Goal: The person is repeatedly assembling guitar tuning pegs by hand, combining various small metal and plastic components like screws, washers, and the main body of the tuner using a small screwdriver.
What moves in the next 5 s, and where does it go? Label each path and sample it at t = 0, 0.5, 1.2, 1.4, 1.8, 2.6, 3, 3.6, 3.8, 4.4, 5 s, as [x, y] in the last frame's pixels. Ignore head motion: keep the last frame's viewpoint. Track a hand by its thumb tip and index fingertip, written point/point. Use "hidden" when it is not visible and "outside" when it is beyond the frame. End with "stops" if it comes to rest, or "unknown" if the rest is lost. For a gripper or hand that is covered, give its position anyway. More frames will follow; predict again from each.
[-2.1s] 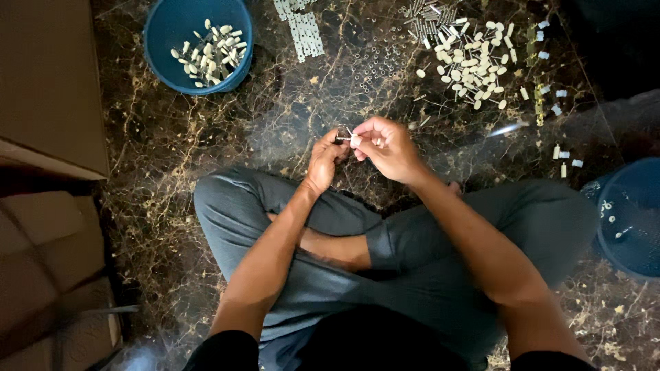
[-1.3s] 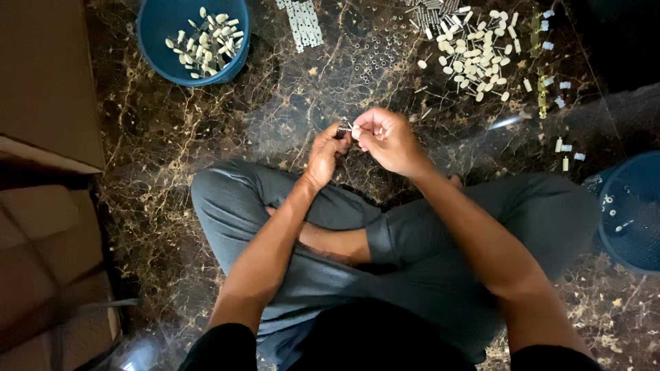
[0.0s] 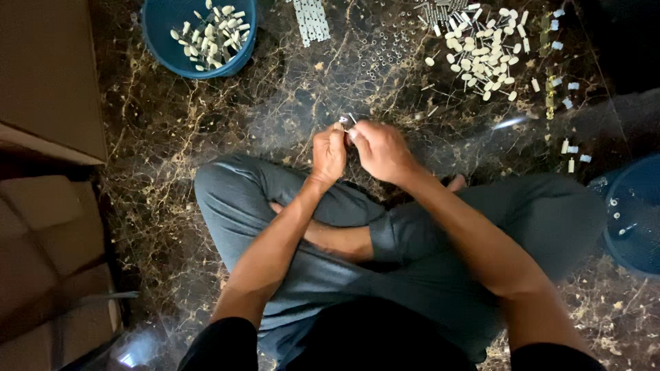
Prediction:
metal tuner mounting plate: [343, 123] [345, 121] [346, 121] [346, 121] [350, 118] [349, 112] [346, 108] [345, 106] [347, 107] [350, 122] [360, 136]
tuning key with cream oval button: [352, 133] [355, 130] [355, 128] [355, 129] [359, 127] [361, 119] [357, 113] [354, 110] [357, 110] [361, 109] [375, 125]
left hand: [337, 128]/[347, 145] [345, 129]/[349, 141] [341, 132]/[350, 142] [341, 132]/[353, 142] [346, 127]/[355, 136] [345, 123]/[354, 134] [346, 115]/[353, 120] [345, 116]/[347, 113] [347, 116]/[348, 113] [353, 120]/[351, 113] [365, 129]/[361, 115]
right hand: [355, 134]/[354, 136] [356, 129]/[355, 127] [354, 132]/[359, 127] [357, 128]/[359, 134] [366, 120]/[360, 142] [362, 118]/[359, 126] [533, 63]/[543, 77] [540, 76]/[542, 82] [540, 75]/[547, 83] [473, 60]/[466, 45] [374, 122]/[372, 115]

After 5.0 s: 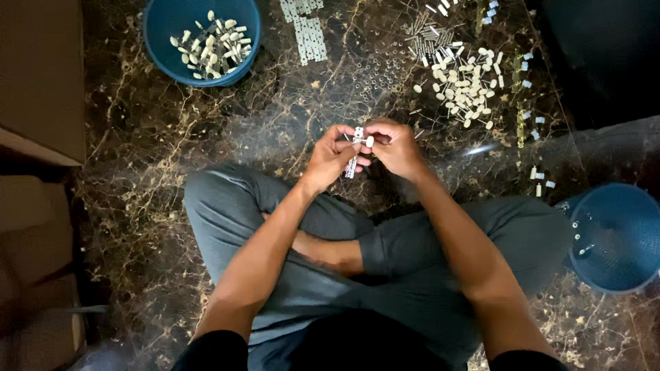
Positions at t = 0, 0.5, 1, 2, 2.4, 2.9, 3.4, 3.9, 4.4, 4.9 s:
tuning key with cream oval button: [369, 141] [370, 146] [371, 146] [364, 148] hidden hidden hidden hidden hidden [351, 134]
left hand: [360, 145]/[356, 131] [360, 149]/[357, 137] [364, 151]/[366, 142] [363, 153]/[362, 148] [367, 154]/[366, 146] [367, 155]/[364, 147] [365, 154]/[363, 145] [360, 154]/[357, 142] [358, 153]/[355, 144] [349, 141]/[346, 133]
right hand: [367, 139]/[366, 131] [362, 143]/[362, 134] [363, 145]/[360, 134] [378, 134]/[362, 132] [361, 139]/[358, 137] [361, 141]/[355, 140] [365, 141]/[355, 141] [365, 141]/[358, 146] [363, 141]/[356, 144] [409, 109]/[405, 105]

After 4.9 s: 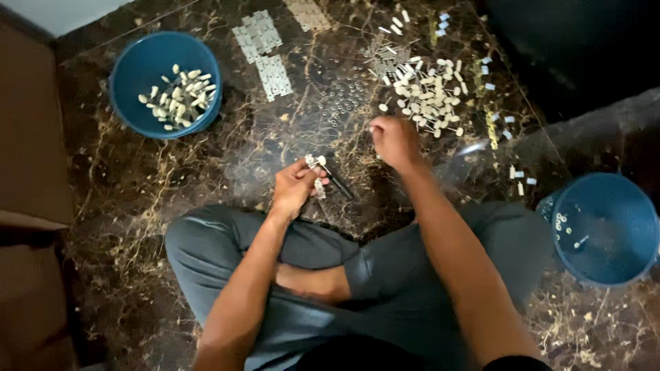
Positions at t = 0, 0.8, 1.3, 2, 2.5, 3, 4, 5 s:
metal tuner mounting plate: [316, 176] [319, 168] [311, 157] [313, 160] [310, 159] [310, 158] [305, 165] [297, 158]
tuning key with cream oval button: [321, 161] [326, 153] [310, 141] hidden hidden hidden hidden [296, 139]
left hand: [319, 168]/[316, 160] [324, 162]/[322, 155] [306, 154]/[302, 143] [303, 156]/[295, 147] [298, 157]/[291, 144] [304, 155]/[301, 145] [304, 150]/[305, 146] [291, 148]/[294, 147]
right hand: [374, 128]/[369, 125] [334, 125]/[342, 126] [306, 124]/[305, 119] [283, 141]/[277, 140] [287, 144]/[282, 142] [293, 142]/[283, 143] [296, 140]/[289, 143] [329, 177]/[321, 161]

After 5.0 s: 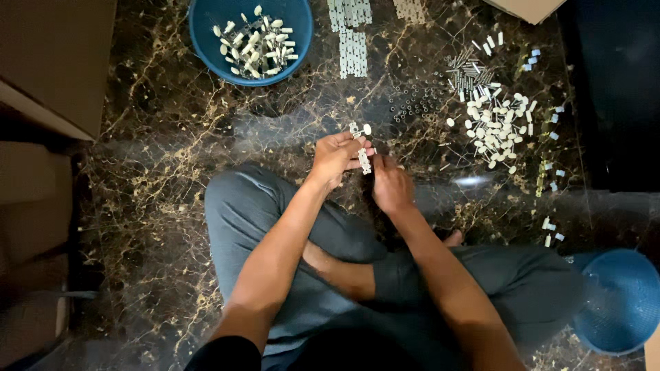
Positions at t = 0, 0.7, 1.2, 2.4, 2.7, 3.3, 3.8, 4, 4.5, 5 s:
metal tuner mounting plate: [361, 148] [363, 152] [364, 153] [361, 150] [356, 139] stops
left hand: [361, 138]/[360, 136] [360, 139]/[361, 137] [363, 139]/[362, 137] [364, 141]/[363, 143] [359, 139]/[355, 133] [361, 143]/[357, 137] [360, 138]/[347, 128] [360, 138]/[348, 130] [358, 135]/[358, 137] [359, 136]/[356, 134]
right hand: [379, 176]/[376, 158] [389, 130]/[382, 133] [378, 129]/[378, 131] [374, 132]/[373, 139] [391, 138]/[370, 134] [388, 141]/[382, 129] [386, 132]/[383, 134] [384, 136]/[379, 125] [381, 128]/[388, 127] [375, 137]/[378, 124]

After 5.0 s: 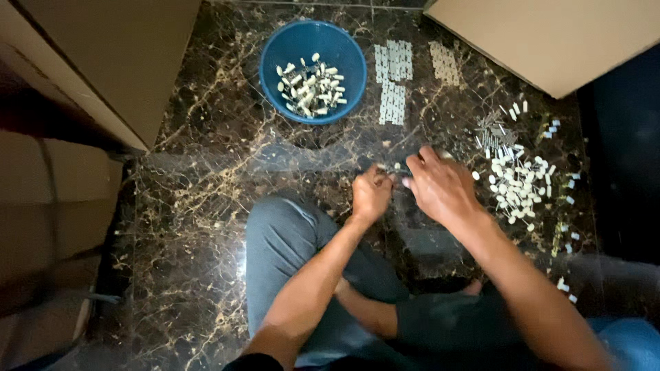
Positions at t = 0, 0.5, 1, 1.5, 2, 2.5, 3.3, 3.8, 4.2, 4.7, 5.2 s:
metal tuner mounting plate: [387, 174] [391, 177] [391, 176] [392, 177] [391, 178] [392, 172] [389, 173] [393, 174] [388, 169] [378, 171] [372, 163]
tuning key with cream oval button: [397, 166] [401, 169] [402, 171] [402, 171] [401, 173] [401, 166] [399, 166] [401, 166] [393, 154] [381, 152] [382, 156]
small black-handled screwdriver: [401, 175] [407, 177] [408, 177] [408, 179] [408, 185] [411, 185] [399, 178] [404, 180] [422, 197] [400, 216] [402, 226]
left hand: [390, 177]/[387, 174] [394, 180]/[391, 178] [394, 177]/[384, 169] [395, 179]/[391, 167] [395, 180]/[388, 169] [390, 177]/[387, 159] [383, 179]/[383, 160] [384, 177]/[383, 156] [390, 162]/[386, 149] [370, 161]/[367, 153] [375, 165]/[372, 156]
right hand: [409, 180]/[414, 169] [419, 187]/[419, 179] [419, 182]/[423, 184] [408, 189]/[416, 182] [408, 200]/[414, 186] [402, 198]/[411, 181] [400, 188]/[399, 186] [409, 191]/[404, 190] [417, 206]/[419, 201] [394, 225]/[402, 219] [387, 138]/[387, 134]

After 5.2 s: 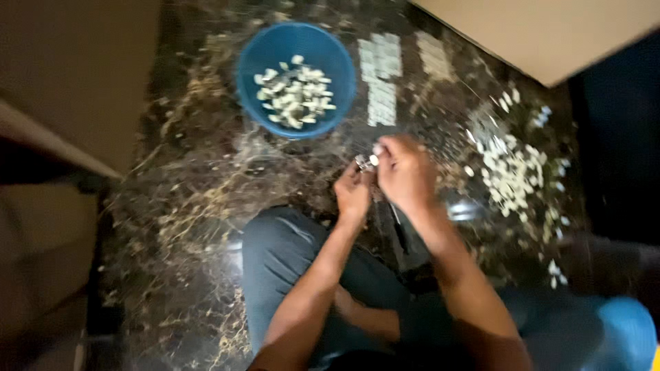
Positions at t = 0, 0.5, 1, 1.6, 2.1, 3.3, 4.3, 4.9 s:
metal tuner mounting plate: [364, 168] [390, 194] [394, 194] [391, 182] [392, 182] [390, 190] [395, 194] [411, 194]
tuning key with cream oval button: [374, 160] [402, 184] [407, 183] [400, 184] [402, 183] [405, 181] [410, 185] [425, 184]
left hand: [368, 170]/[363, 159] [396, 188]/[399, 187] [399, 186]/[404, 186] [389, 183]/[393, 185] [390, 184]/[396, 185] [393, 188]/[398, 183] [399, 191]/[403, 186] [416, 199]/[415, 188]
right hand: [380, 148]/[380, 143] [488, 202]/[482, 200] [510, 184]/[507, 176] [524, 183]/[519, 176] [499, 183]/[500, 175] [489, 182]/[498, 183] [475, 186]/[482, 187] [488, 176]/[483, 172]

